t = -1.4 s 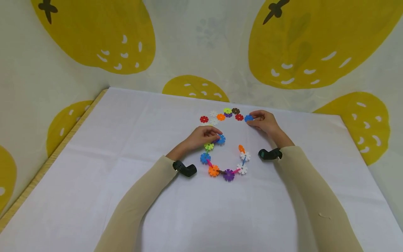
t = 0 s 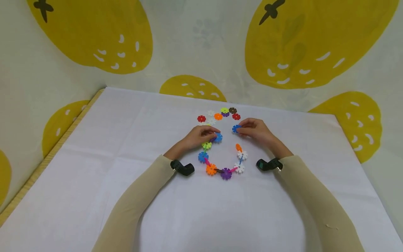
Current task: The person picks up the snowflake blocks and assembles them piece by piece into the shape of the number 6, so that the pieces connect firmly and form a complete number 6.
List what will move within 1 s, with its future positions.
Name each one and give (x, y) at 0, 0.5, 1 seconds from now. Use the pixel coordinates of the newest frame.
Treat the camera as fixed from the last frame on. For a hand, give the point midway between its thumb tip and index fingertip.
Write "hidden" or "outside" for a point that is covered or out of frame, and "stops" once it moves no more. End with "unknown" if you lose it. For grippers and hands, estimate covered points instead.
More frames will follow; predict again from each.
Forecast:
blue snowflake block: (236, 130) (228, 136) (225, 137)
right hand: (242, 128) (236, 136) (233, 138)

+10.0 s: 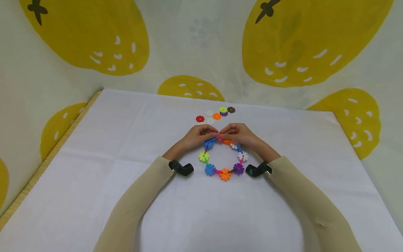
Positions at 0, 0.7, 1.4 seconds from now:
right hand: (225, 135) (235, 143) (234, 143)

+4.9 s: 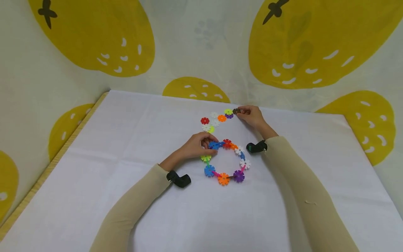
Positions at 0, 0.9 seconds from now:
brown snowflake block: (236, 111) (233, 125)
right hand: (243, 111) (240, 123)

